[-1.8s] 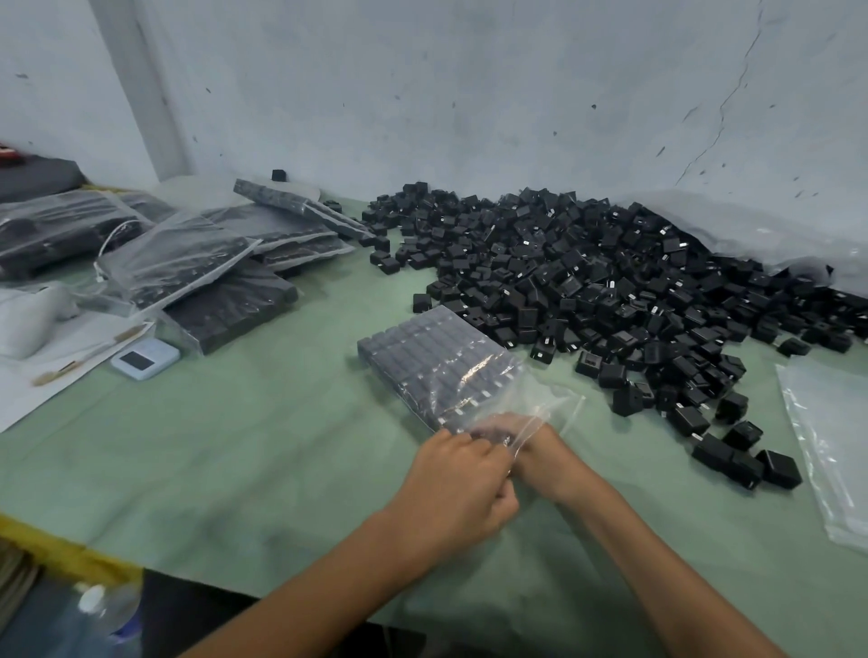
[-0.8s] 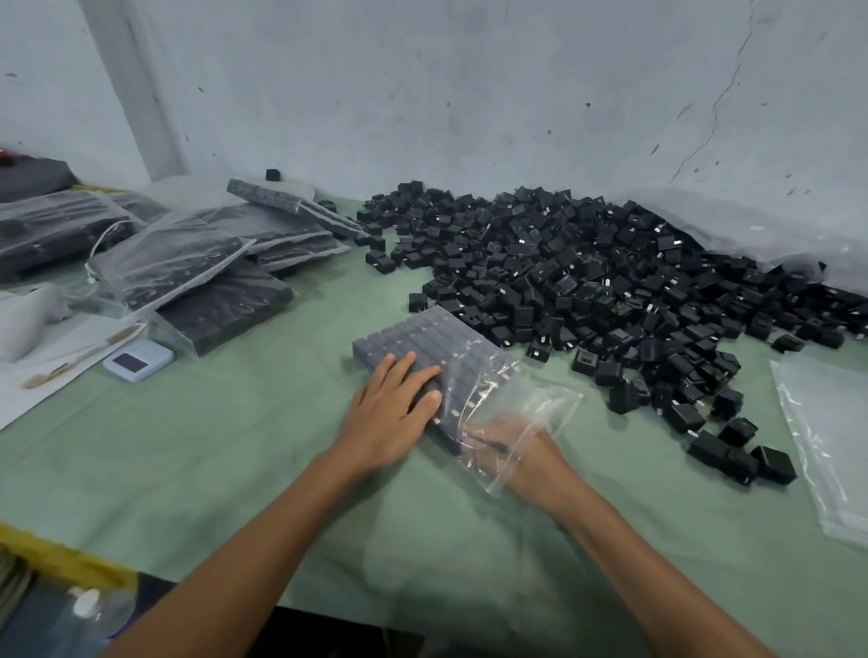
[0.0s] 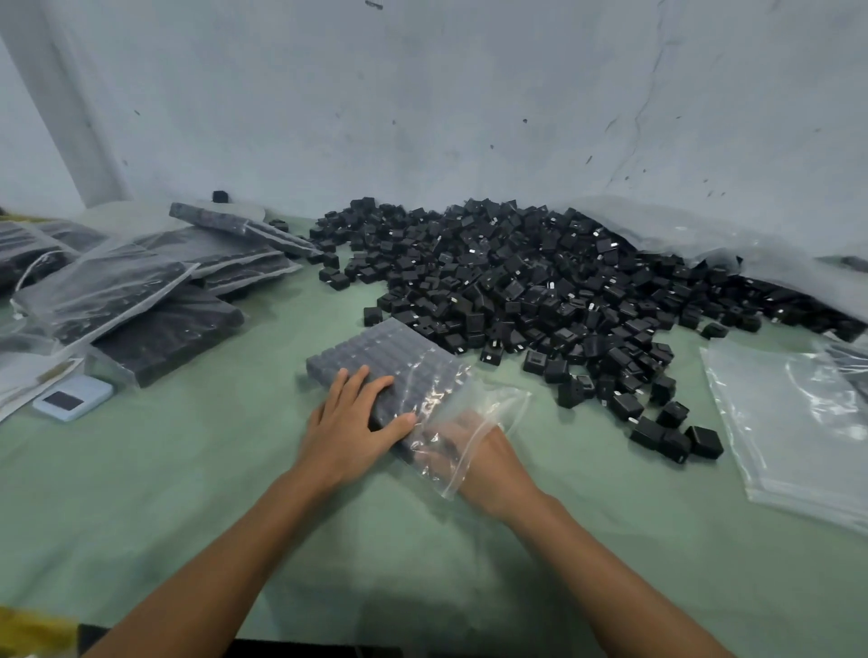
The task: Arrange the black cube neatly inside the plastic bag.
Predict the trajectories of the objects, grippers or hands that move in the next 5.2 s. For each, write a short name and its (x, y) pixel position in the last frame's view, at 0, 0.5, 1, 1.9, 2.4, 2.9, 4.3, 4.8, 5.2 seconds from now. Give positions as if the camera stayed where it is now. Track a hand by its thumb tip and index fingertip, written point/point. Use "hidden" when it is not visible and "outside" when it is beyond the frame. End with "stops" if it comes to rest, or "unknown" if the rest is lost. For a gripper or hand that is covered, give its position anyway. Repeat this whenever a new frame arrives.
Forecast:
black cube: (570, 393) (576, 393) (573, 430) (424, 432) (424, 436) (420, 437) hidden hidden hidden
left hand: (411, 416)/(389, 376) (413, 414)/(394, 375) (414, 412)/(396, 376) (413, 411)/(395, 376) (403, 395)/(395, 375) (404, 398)/(396, 378) (425, 405)/(399, 372) stops
right hand: (422, 452)/(424, 444) (576, 408)/(569, 377) (570, 419)/(554, 416) (437, 438)/(423, 416) (424, 452)/(417, 435) (414, 454)/(417, 420) (401, 302)/(400, 299) (470, 322)/(483, 304) (551, 372)/(549, 365)

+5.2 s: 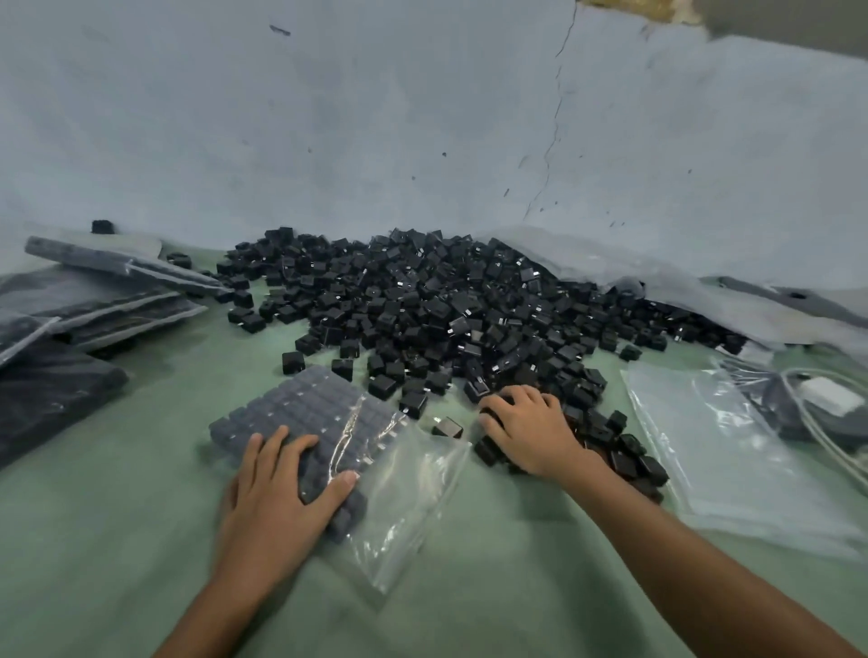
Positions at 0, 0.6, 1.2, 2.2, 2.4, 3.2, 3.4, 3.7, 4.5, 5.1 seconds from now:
black cube: hidden (451, 425) (451, 528) (371, 496) (368, 495) (364, 494) hidden hidden hidden hidden
black cube: hidden hidden (494, 462) (494, 462) (494, 462) (494, 462) (494, 462) (494, 462) (509, 457) (423, 503)
left hand: (348, 475)/(314, 435) (349, 473)/(316, 437) (348, 472)/(316, 437) (348, 472)/(316, 438) (350, 471)/(316, 436) (359, 458)/(324, 421) stops
right hand: (485, 413)/(482, 404) (461, 435)/(438, 413) (452, 527)/(439, 515) (386, 488)/(369, 468) (380, 483)/(368, 473) (371, 493)/(365, 486) (374, 494)/(362, 489) (456, 487)/(442, 493) (511, 455)/(492, 442) (430, 495)/(414, 497)

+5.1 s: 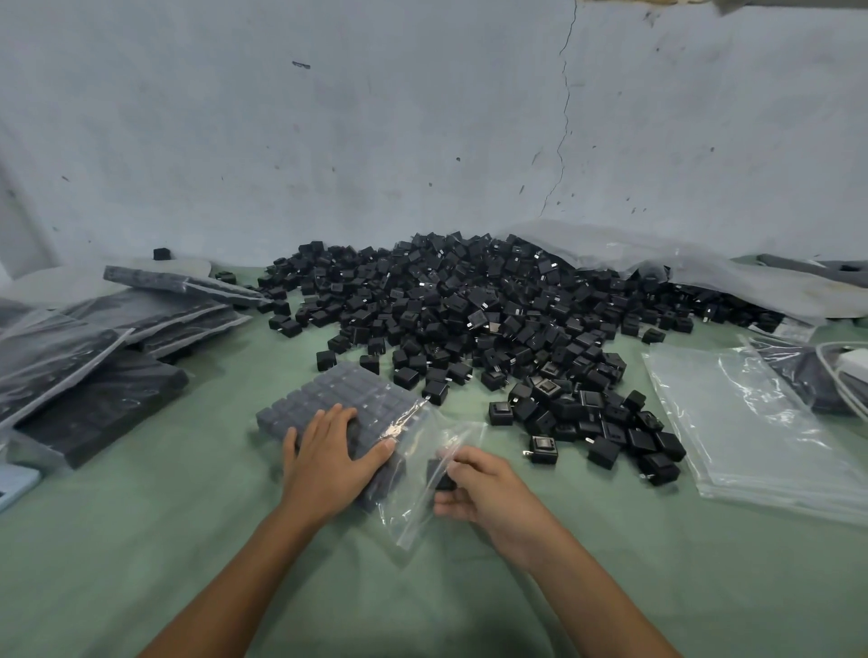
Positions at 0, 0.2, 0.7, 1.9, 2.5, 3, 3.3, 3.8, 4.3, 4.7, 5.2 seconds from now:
black cube: (441, 473) (439, 458) (405, 453) hidden hidden hidden hidden hidden hidden hidden hidden
black cube: (542, 449) (542, 449) (542, 449) (542, 449) (533, 439) (524, 430) (519, 424) (448, 483) (442, 464) hidden hidden
right hand: (448, 467)/(433, 469) (437, 458)/(433, 452) (409, 468)/(395, 438) (401, 457)/(390, 461) (489, 429)/(478, 428) (530, 413)/(521, 411) (514, 415)/(506, 410) (454, 474)/(439, 477) (430, 471)/(422, 461) (425, 442)/(433, 450) (417, 451)/(416, 435)

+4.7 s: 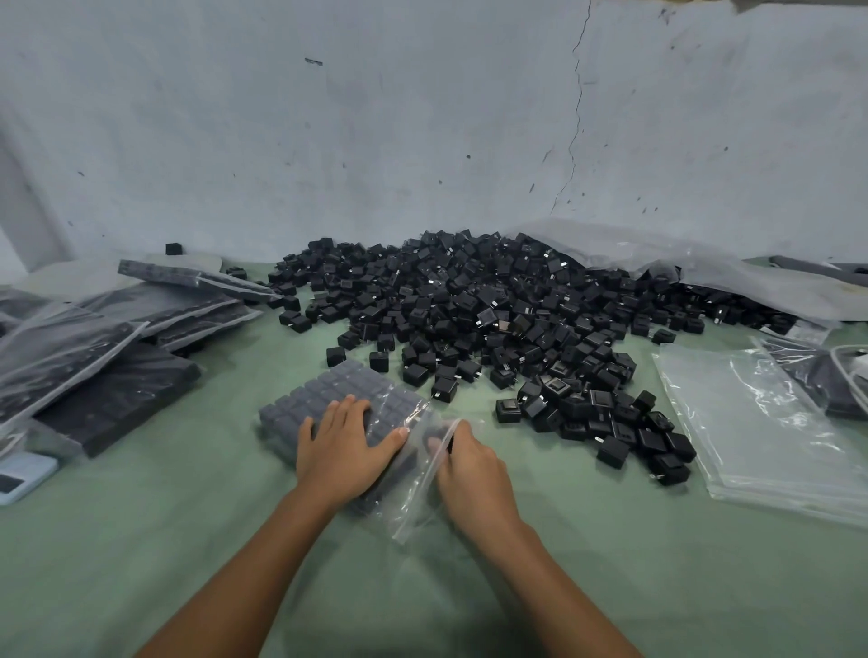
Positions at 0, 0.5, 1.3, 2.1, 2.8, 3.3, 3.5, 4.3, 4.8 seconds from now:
black cube: (545, 421) (545, 421) (545, 421) (545, 421) (547, 421) (539, 428) (535, 431) (444, 452) hidden
left hand: (404, 425)/(367, 398) (403, 426)/(366, 398) (417, 416)/(381, 414) (422, 418)/(377, 384) stops
right hand: (435, 439)/(443, 447) (426, 448)/(425, 432) (423, 454)/(418, 426) (449, 473)/(449, 481) (542, 432)/(550, 396) (536, 429)/(530, 398) (546, 407)/(531, 404) (452, 461)/(443, 455) (456, 449)/(442, 441)

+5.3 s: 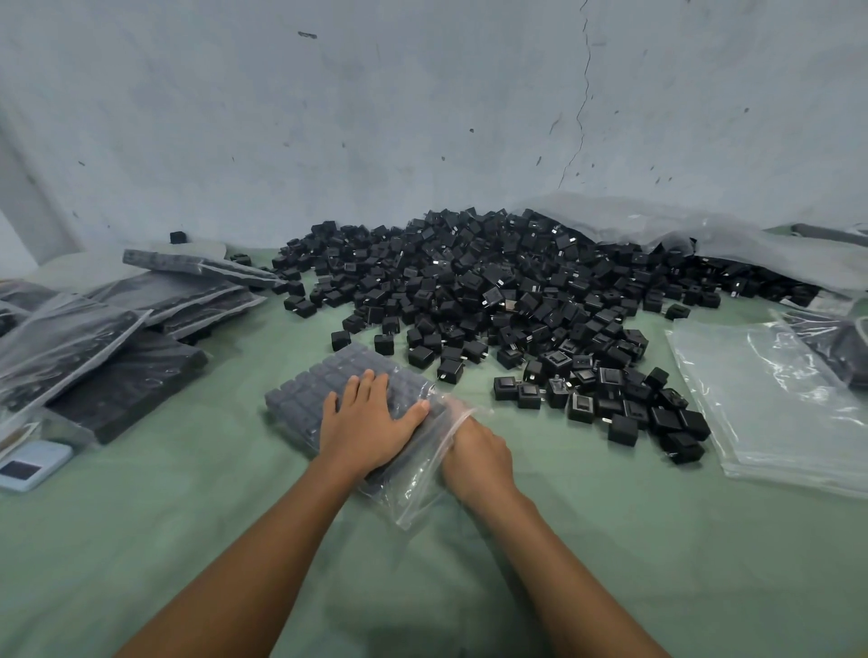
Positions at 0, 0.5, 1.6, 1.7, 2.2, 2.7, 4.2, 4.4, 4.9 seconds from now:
clear zip bag of black cubes: (374, 421) (357, 425) stops
black cube: (505, 388) (505, 388) (501, 385) (497, 389) (512, 426) (455, 468) (439, 416) (441, 419) hidden
left hand: (426, 400)/(382, 369) (407, 400)/(385, 378) (419, 394)/(377, 363) stops
right hand: (449, 435)/(434, 394) (426, 448)/(423, 415) (500, 398)/(495, 363) (495, 408)/(493, 371) (496, 432)/(486, 412) (448, 475)/(449, 462) (447, 433)/(438, 405) (450, 437)/(436, 406) (455, 424)/(450, 419)

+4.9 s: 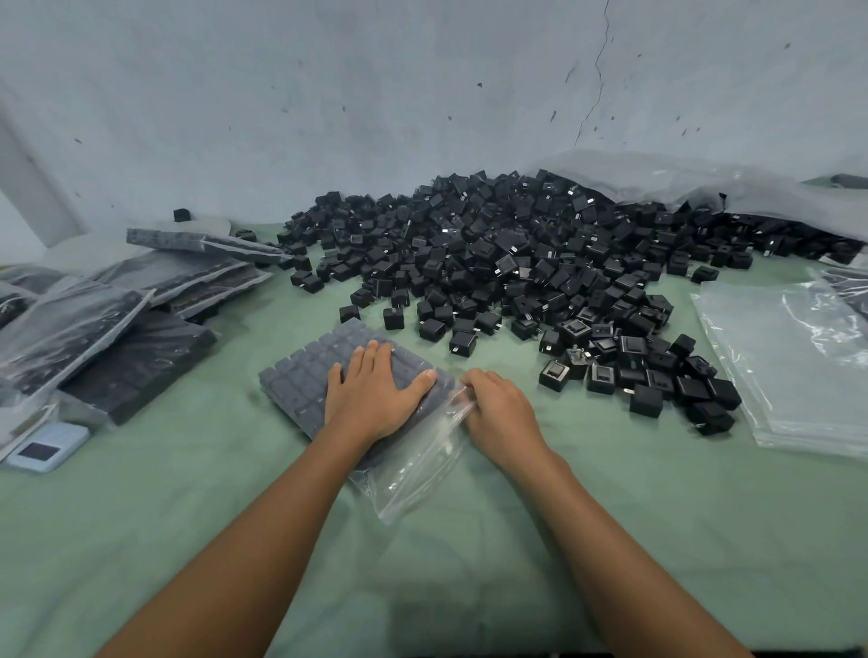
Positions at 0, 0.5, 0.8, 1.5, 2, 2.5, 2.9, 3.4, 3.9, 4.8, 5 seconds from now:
clear zip bag of black cubes: (368, 407) (365, 405) (363, 405) (366, 402) (377, 390) (371, 387) (367, 382) (377, 386) (368, 391) stops
black cube: (555, 374) (555, 374) (555, 374) (555, 374) (555, 374) (555, 374) (555, 374) (546, 388) (459, 437) (390, 453) (407, 447)
left hand: (431, 370)/(387, 339) (427, 369)/(382, 339) (426, 369)/(380, 339) (425, 368)/(381, 339) (435, 356)/(391, 331) (467, 373)/(447, 384) (467, 382)/(445, 387) (383, 399)/(382, 397) (416, 467)/(384, 468) (340, 423)/(344, 407) (340, 418)/(344, 393)
right hand: (468, 398)/(463, 393) (470, 391)/(469, 388) (469, 392)/(471, 392) (410, 457)/(415, 447) (423, 442)/(423, 433) (415, 454)/(407, 440) (443, 438)/(439, 431) (532, 396)/(536, 391) (444, 454)/(438, 432) (411, 444)/(386, 437) (398, 456)/(388, 451)

